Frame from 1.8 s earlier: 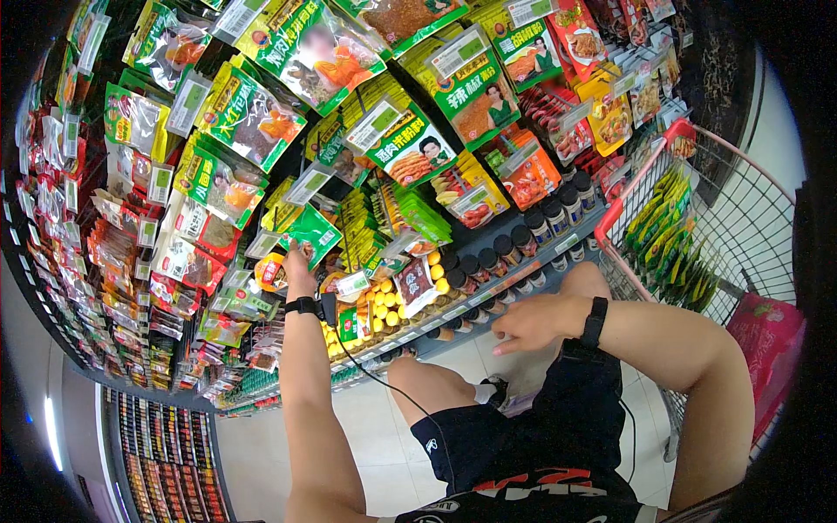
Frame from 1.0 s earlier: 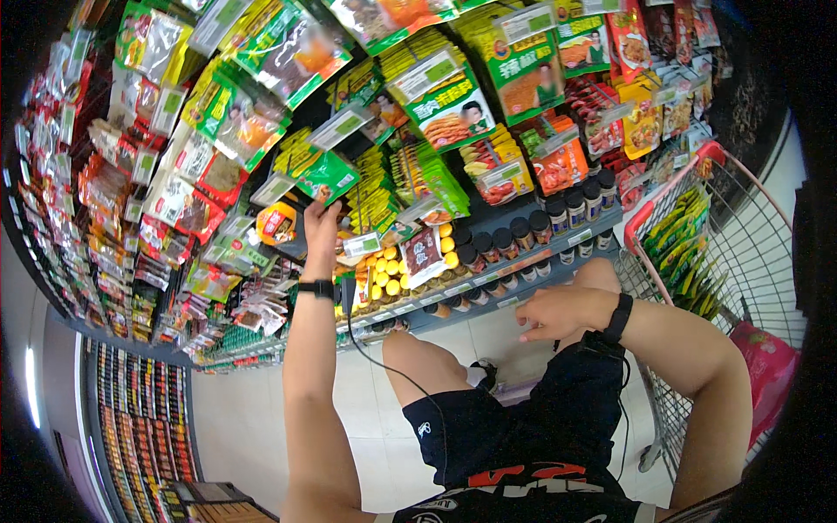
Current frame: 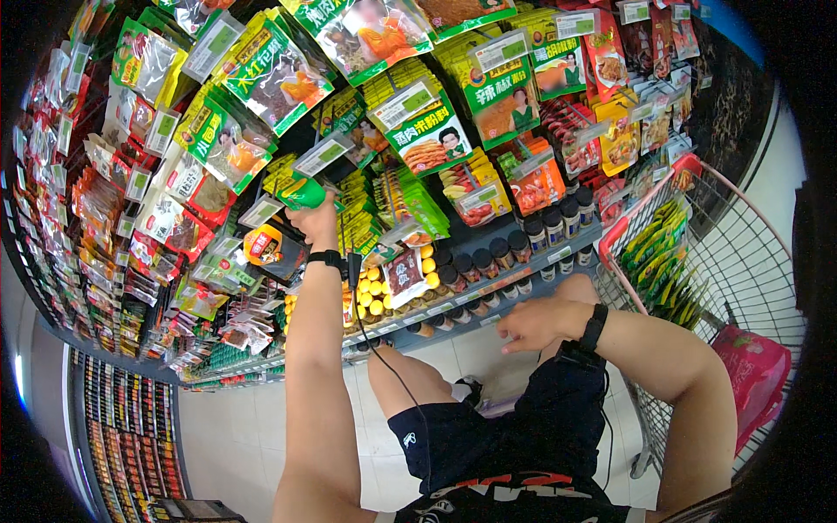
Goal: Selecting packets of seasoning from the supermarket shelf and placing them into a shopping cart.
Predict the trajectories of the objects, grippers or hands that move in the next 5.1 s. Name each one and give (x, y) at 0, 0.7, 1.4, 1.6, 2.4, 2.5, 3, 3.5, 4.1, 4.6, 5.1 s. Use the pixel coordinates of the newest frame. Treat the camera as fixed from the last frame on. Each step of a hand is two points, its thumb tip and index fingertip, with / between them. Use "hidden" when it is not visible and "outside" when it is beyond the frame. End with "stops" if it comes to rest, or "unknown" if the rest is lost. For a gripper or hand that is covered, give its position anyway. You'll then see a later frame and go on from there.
green and yellow black sesame packet: (302, 192) (317, 223) (306, 215) (302, 219) (307, 217) (306, 212) (308, 202) (306, 192) stops
left hand: (332, 191)/(285, 210) (313, 244)/(324, 222) (306, 232)/(310, 223) (297, 232)/(307, 224) (297, 223)/(307, 221) (297, 220)/(306, 219) (302, 220)/(315, 216) (301, 212)/(311, 216) (447, 357)/(450, 357) (483, 404)/(482, 407) (495, 414)/(492, 416)
right hand: (508, 354)/(509, 337) (515, 352)/(517, 333) (520, 355)/(521, 335) (520, 356)/(521, 335) (520, 356)/(524, 336) (520, 354)/(526, 335) (520, 355)/(527, 337) (521, 354)/(526, 335) (517, 356)/(522, 337) (502, 391)/(498, 371) (655, 166)/(650, 166)

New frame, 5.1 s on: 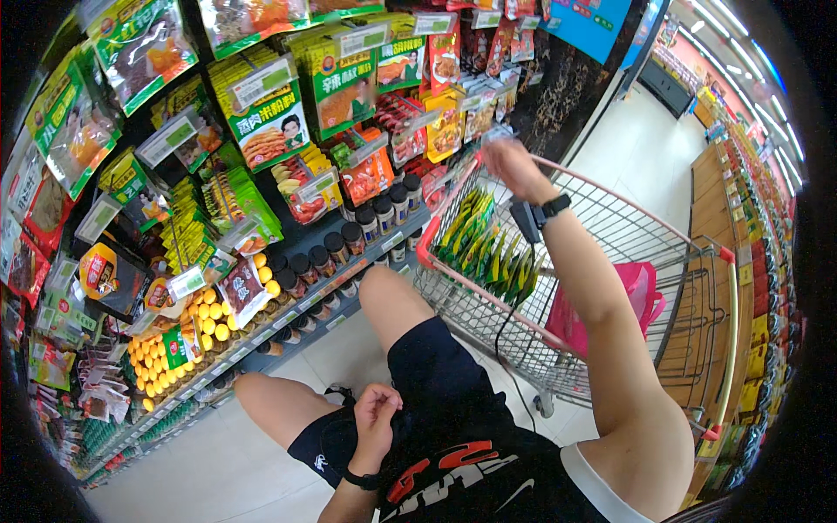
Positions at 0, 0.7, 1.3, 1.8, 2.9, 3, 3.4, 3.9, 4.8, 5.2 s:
green and yellow black sesame packet: hidden hidden hidden (378, 301) (288, 299) (287, 299) (259, 312) (161, 250) (132, 224) (132, 222)
left hand: (396, 395)/(394, 399) (392, 400)/(392, 400) (393, 401)/(394, 404) (369, 396)/(360, 374) (335, 346)/(286, 318) (334, 343)/(279, 317) (307, 327)/(231, 305) (200, 270)/(144, 247) (160, 233)/(104, 233) (159, 229)/(102, 231)
right hand: (489, 141)/(483, 142) (494, 205)/(491, 191) (505, 168)/(509, 180) (422, 257)/(418, 258) (304, 308)/(298, 308) (305, 311)/(303, 314) (312, 346)/(285, 329) (331, 352)/(295, 328) (341, 361)/(320, 346) (342, 361)/(319, 348)

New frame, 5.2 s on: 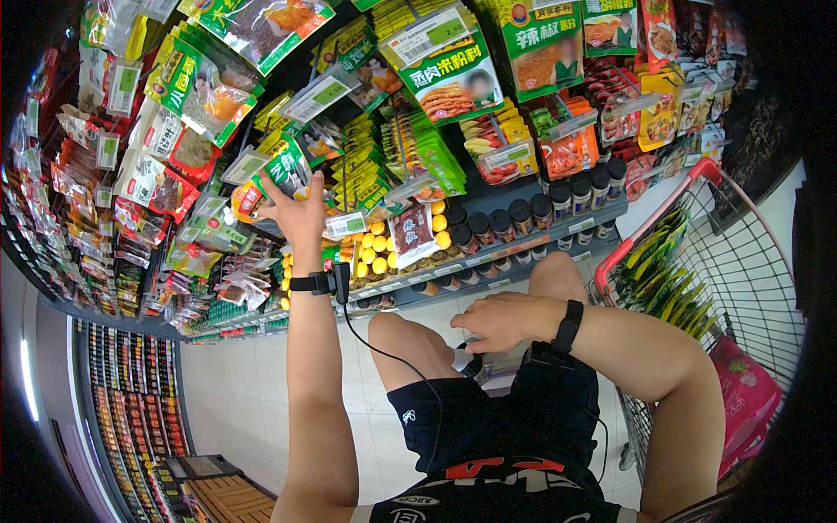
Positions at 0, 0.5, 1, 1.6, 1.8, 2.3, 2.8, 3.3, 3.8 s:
green and yellow black sesame packet: (286, 169) (286, 168) (286, 166) (298, 138) stops
left hand: (320, 174)/(257, 170) (319, 173)/(259, 172) (316, 174)/(262, 170) (317, 142)/(269, 138) (324, 146)/(272, 141) (443, 348)/(443, 343) (506, 438)/(500, 435) (527, 447)/(527, 440) (512, 440)/(512, 433)
right hand: (474, 349)/(460, 325) (473, 349)/(461, 326) (472, 352)/(462, 329) (471, 354)/(468, 334) (473, 353)/(471, 333) (471, 332)/(464, 310) (624, 140)/(634, 168) (688, 208)/(689, 219) (685, 204)/(686, 224)

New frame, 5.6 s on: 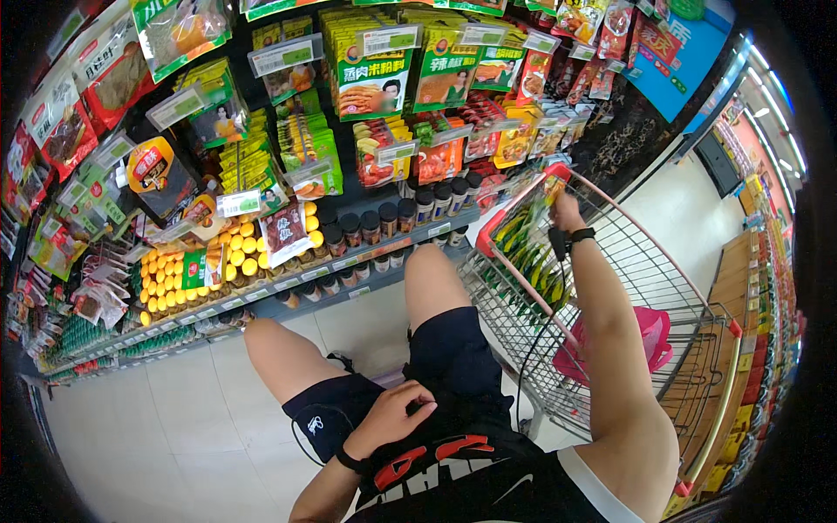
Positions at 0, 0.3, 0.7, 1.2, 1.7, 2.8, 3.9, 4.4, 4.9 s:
green and yellow black sesame packet: (553, 191) (534, 148) (344, 313) (346, 292) (355, 283) (212, 161) (202, 146) (196, 147) (195, 149)
left hand: (434, 407)/(429, 402) (419, 384)/(413, 371) (343, 389)/(337, 333) (317, 336)/(317, 311) (339, 312)/(336, 294) (215, 194)/(208, 189) (200, 171)/(197, 172) (197, 172)/(193, 171) (190, 171)/(188, 180)
right hand: (554, 187)/(551, 199) (549, 155)/(528, 146) (369, 243)/(368, 243) (388, 239)/(364, 234) (380, 222)/(367, 228) (372, 324)/(368, 313) stops

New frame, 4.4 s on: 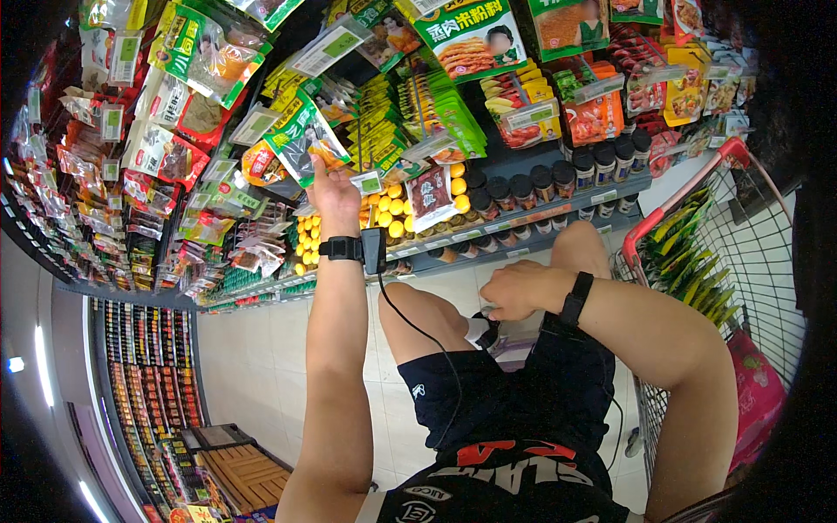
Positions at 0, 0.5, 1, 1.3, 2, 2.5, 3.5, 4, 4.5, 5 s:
green and yellow black sesame packet: (305, 139) (302, 143) (301, 137) (302, 137) (312, 103) stops
green and yellow black sesame packet: hidden hidden hidden hidden hidden hidden hidden hidden (716, 194) (725, 173)
left hand: (316, 158)/(314, 156) (307, 160)/(309, 166) (305, 159)/(309, 169) (304, 156)/(310, 167) (323, 181)/(348, 165) (513, 364)/(514, 366) (522, 356)/(513, 368) (512, 355)/(513, 357) (500, 366)/(498, 372) (500, 366)/(501, 367)
right hand: (498, 318)/(502, 301) (498, 317)/(502, 300) (499, 320)/(505, 303) (500, 320)/(506, 303) (504, 319)/(511, 300) (481, 284)/(487, 274) (688, 202)/(689, 196) (700, 193)/(721, 188) (710, 183)/(711, 198) (762, 153)/(725, 117)

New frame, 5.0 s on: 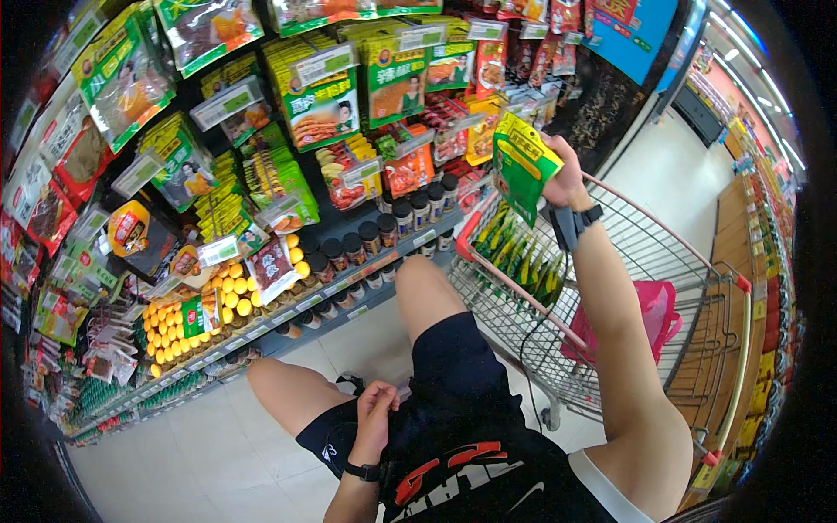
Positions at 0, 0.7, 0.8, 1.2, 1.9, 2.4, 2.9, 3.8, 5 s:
green and yellow black sesame packet: (522, 166) (339, 320) (348, 295) (355, 280) (331, 306) (341, 310) (328, 301) (334, 282) (163, 192)
left hand: (392, 389)/(394, 389) (362, 351)/(358, 331) (370, 334)/(346, 308) (369, 326)/(317, 304) (351, 330)/(339, 317) (356, 337)/(341, 325) (361, 340)/(354, 327) (390, 318)/(300, 279) (201, 208)/(143, 197)
right hand: (549, 141)/(516, 131) (386, 285)/(398, 290) (384, 315)/(380, 315) (387, 304)/(382, 287) (373, 323)/(371, 303) (384, 333)/(394, 306) (384, 308)/(372, 276) (391, 307)/(384, 293) (400, 312)/(382, 299)

